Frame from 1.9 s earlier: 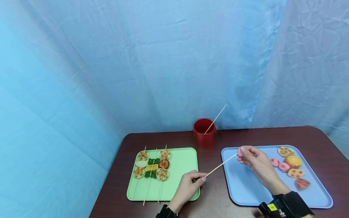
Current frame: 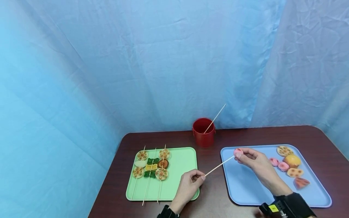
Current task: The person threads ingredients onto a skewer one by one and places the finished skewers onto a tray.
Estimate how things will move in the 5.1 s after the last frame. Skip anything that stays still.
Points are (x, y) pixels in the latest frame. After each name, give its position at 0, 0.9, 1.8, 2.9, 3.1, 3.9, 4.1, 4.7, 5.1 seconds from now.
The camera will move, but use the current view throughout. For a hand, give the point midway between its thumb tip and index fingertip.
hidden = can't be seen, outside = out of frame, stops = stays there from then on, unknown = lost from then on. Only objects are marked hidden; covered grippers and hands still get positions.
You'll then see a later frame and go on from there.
wooden skewer: (212, 171) (217, 168) (218, 164) (216, 165) (216, 165) (206, 164) stops
pink meatball: (238, 153) (236, 146) (223, 151) (217, 162) (216, 162) (207, 163) stops
left hand: (206, 177) (215, 173) (219, 170) (218, 169) (217, 169) (207, 169) stops
right hand: (236, 151) (235, 145) (222, 149) (215, 159) (214, 160) (253, 151) (262, 153) (271, 157) (271, 157)

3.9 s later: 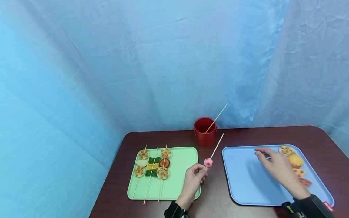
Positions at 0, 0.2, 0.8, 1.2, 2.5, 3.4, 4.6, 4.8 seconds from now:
wooden skewer: (208, 164) (207, 164) (206, 165) (207, 165) (208, 165) (212, 169) (216, 174) (217, 174)
pink meatball: (208, 163) (207, 163) (207, 164) (207, 164) (208, 164) (213, 168) (217, 174) (217, 174)
pink meatball: hidden hidden (275, 162) (275, 161) (264, 156) (246, 157) (246, 150) (246, 149)
left hand: (208, 169) (207, 169) (207, 170) (207, 170) (208, 170) (211, 175) (215, 180) (214, 180)
right hand: (255, 151) (264, 153) (273, 157) (273, 157) (261, 155) (245, 153) (247, 146) (246, 146)

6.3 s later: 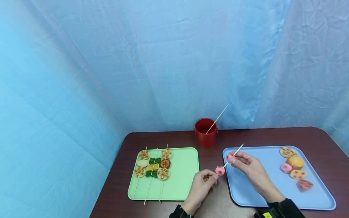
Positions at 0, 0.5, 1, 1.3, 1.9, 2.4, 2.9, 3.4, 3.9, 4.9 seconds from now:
wooden skewer: (219, 172) (219, 172) (218, 172) (215, 171) (212, 170) stops
pink meatball: (220, 171) (220, 171) (219, 171) (215, 171) (213, 170) stops
pink meatball: (231, 158) (228, 161) (225, 163) (221, 163) (218, 163) stops
pink meatball: (286, 168) (286, 168) (286, 168) (286, 168) hidden hidden hidden (283, 167) (269, 163) (249, 159)
left hand: (219, 177) (219, 177) (218, 177) (214, 177) (211, 176) stops
right hand: (231, 155) (229, 158) (230, 158) (244, 154) (270, 158) (281, 165) (281, 166) (279, 163) (263, 164) (248, 155)

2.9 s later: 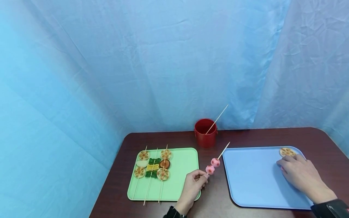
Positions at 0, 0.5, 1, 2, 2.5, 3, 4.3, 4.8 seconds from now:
wooden skewer: (209, 171) (209, 171) (210, 171) (211, 172) (213, 173) (216, 176) stops
pink meatball: (210, 170) (210, 170) (211, 170) (212, 171) (213, 173) (216, 175) stops
pink meatball: (215, 162) (215, 162) (216, 163) (217, 164) (219, 165) (223, 168) stops
pink meatball: hidden (283, 167) (268, 163) (249, 160) (246, 154) (246, 149) (243, 149) (241, 150)
left hand: (209, 176) (209, 176) (209, 177) (211, 178) (212, 179) (214, 181) stops
right hand: (280, 167) (279, 164) (263, 165) (247, 156) (246, 149) (247, 144) (245, 144) (242, 146)

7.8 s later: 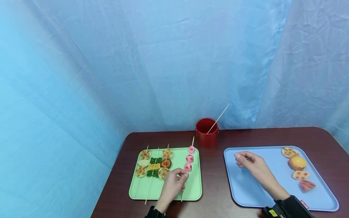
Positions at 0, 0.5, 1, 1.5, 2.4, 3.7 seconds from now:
wooden skewer: (188, 169) (180, 170) (176, 173) (176, 174) hidden (176, 174)
pink meatball: (188, 167) (180, 169) (177, 172) (176, 172) hidden (176, 172)
pink meatball: (190, 159) (182, 161) (178, 164) stops
pink meatball: (191, 150) (183, 152) (179, 156) stops
left hand: (190, 175) (183, 176) (178, 178) (176, 180) (200, 165) (207, 167)
right hand: (235, 154) (236, 154) (236, 154) (235, 155) (237, 155) (222, 112)

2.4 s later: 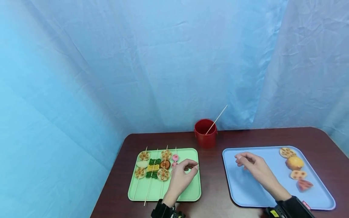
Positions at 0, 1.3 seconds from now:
left hand: (199, 165) (206, 168)
right hand: (235, 155) (220, 113)

